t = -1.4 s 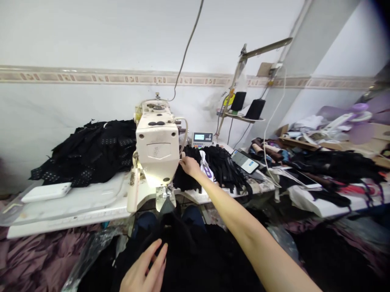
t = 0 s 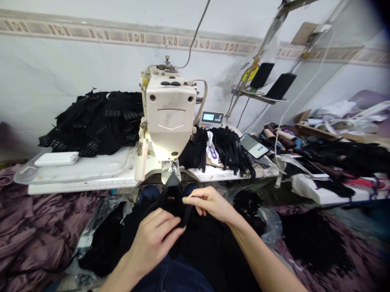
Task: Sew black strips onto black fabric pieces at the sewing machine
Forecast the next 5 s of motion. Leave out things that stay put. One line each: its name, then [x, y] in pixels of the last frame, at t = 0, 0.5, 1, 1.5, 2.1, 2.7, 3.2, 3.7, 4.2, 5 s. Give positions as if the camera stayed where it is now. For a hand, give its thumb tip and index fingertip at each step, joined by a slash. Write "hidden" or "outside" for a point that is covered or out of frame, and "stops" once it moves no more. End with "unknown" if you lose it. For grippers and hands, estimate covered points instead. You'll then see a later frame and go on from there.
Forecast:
black fabric piece: [174, 227] [173, 229] [174, 220] [176, 222] [174, 221] [171, 226] [171, 229] [176, 223] [176, 222] [162, 217]
black fabric strip: [186, 214] [177, 206] [175, 179] [179, 185] [183, 174] [179, 185] [183, 180] [179, 170] [180, 168] [185, 182]
left hand: [179, 226]/[184, 222] [174, 192]/[176, 183] [168, 191]/[177, 181] [171, 188]/[180, 176] [163, 190]/[169, 176] [170, 186]/[167, 197] [178, 201]/[182, 195] [174, 199]/[177, 185] [177, 192]/[179, 176] [140, 194]/[142, 194]
right hand: [185, 199]/[187, 207] [174, 211]/[178, 213] [173, 172]/[178, 172] [182, 182]/[183, 185] [187, 179]/[189, 186] [173, 194]/[182, 187] [183, 177]/[186, 174] [177, 160]/[177, 159] [174, 154]/[174, 154] [181, 193]/[184, 195]

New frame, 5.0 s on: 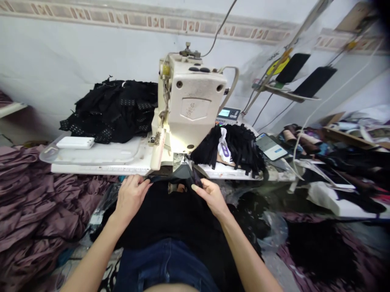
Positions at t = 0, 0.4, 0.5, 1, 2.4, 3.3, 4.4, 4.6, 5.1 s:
black fabric piece: [171, 207] [171, 213] [172, 213] [184, 223] [189, 214] [188, 214] [186, 214] [186, 214] [180, 208]
left hand: [150, 183]/[151, 183] [159, 183]/[164, 178] [168, 192]/[172, 188] [187, 213]/[189, 213] [188, 187]/[194, 176] [183, 190]/[190, 177] [187, 187]/[190, 169] [187, 185]/[190, 168] [162, 186]/[165, 184]
right hand: [191, 186]/[193, 189] [184, 241]/[187, 225] [188, 217]/[188, 213] [186, 197]/[183, 199] [198, 167]/[194, 165] [186, 163]/[184, 167] [195, 166]/[192, 174] [195, 166]/[191, 174] [167, 221]/[166, 213]

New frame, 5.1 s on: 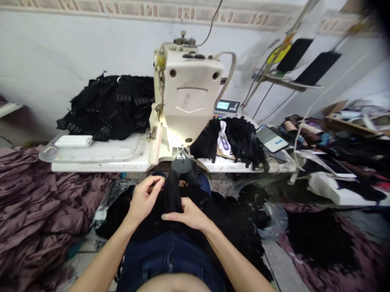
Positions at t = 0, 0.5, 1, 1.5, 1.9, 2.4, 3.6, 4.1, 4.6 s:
black fabric piece: [180, 203] [206, 208] [219, 225] [222, 227] [229, 224] [229, 224] hidden hidden hidden
black studded fabric piece: hidden [167, 205] [167, 205] [167, 205] [176, 210] [169, 213] [180, 208] [181, 198] [183, 199]
left hand: [161, 182]/[164, 180] [183, 216]/[186, 216] [194, 234]/[196, 237] [189, 233]/[192, 236] [180, 209]/[189, 214] [169, 211]/[170, 208] [183, 206]/[174, 215] [176, 173]/[174, 180] [181, 181]/[189, 172]
right hand: [167, 215]/[166, 208] [230, 207]/[236, 215] [224, 220]/[222, 209] [220, 208]/[223, 208] [196, 231]/[188, 215] [175, 219]/[169, 203] [180, 203]/[181, 199] [180, 164]/[183, 169] [185, 164]/[181, 164]

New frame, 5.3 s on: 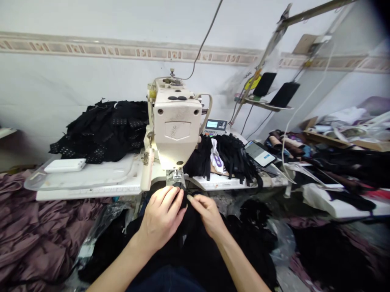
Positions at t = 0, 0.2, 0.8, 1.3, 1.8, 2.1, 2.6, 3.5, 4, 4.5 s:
black studded fabric piece: [183, 231] [183, 230] [177, 225] [180, 224] [181, 238] [183, 241] [185, 240] [186, 240] [179, 244] [180, 238]
left hand: [182, 205]/[185, 192] [185, 202]/[185, 187] [158, 189]/[159, 184] [173, 215]/[176, 228] [154, 259]/[150, 258] [156, 272]/[154, 265] [185, 239]/[187, 230] [184, 218]/[184, 225] [179, 225]/[180, 229] [179, 208]/[185, 191]
right hand: [189, 198]/[189, 208] [193, 188]/[195, 197] [191, 200]/[199, 208] [188, 198]/[196, 206] [209, 219]/[219, 224] [211, 218]/[220, 223] [192, 223]/[203, 228] [195, 226]/[201, 230] [179, 216]/[180, 212] [180, 180]/[184, 182]

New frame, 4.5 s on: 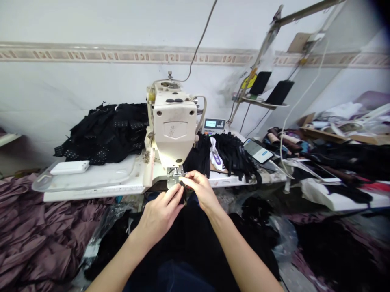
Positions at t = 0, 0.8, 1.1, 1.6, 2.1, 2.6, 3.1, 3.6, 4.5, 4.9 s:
black studded fabric piece: [182, 231] [193, 222] [193, 219] [192, 217] [190, 216] [186, 228] [184, 231] [181, 233] stops
black fabric strip: hidden hidden hidden [227, 157] [237, 155] [206, 226] [189, 212] [182, 198] [184, 188] [183, 189]
left hand: [180, 203]/[185, 187] [173, 203]/[179, 187] [171, 206]/[178, 193] unknown
right hand: [180, 177]/[184, 179] [206, 221]/[214, 225] [221, 174]/[221, 176] [220, 145]/[222, 147] [239, 146]/[239, 142] [204, 213]/[207, 215] [191, 235]/[199, 233] [183, 196]/[185, 203] [186, 194]/[183, 202] [184, 193]/[181, 200]

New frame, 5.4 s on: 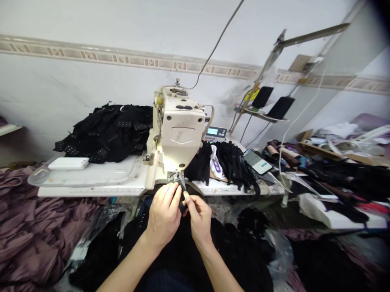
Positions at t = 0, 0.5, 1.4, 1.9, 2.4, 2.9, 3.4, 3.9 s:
black studded fabric piece: [180, 239] [179, 240] [178, 244] [180, 237] [182, 234] [172, 233] [172, 234] [176, 243]
black fabric strip: [183, 195] [187, 197] [183, 201] [184, 183] [185, 181] [194, 196] [201, 189] hidden
left hand: [174, 201]/[185, 186] [169, 202]/[174, 187] [179, 219]/[181, 202] [174, 205]/[180, 193] [182, 200]/[182, 186] [147, 223]/[147, 220] [138, 205]/[131, 208] [179, 225]/[180, 232]
right hand: [186, 195]/[181, 203] [193, 199]/[191, 204] [187, 197]/[188, 197] [184, 173]/[184, 174] [182, 167]/[181, 167] [188, 215]/[196, 215] [210, 202]/[212, 205] [177, 222]/[177, 218]

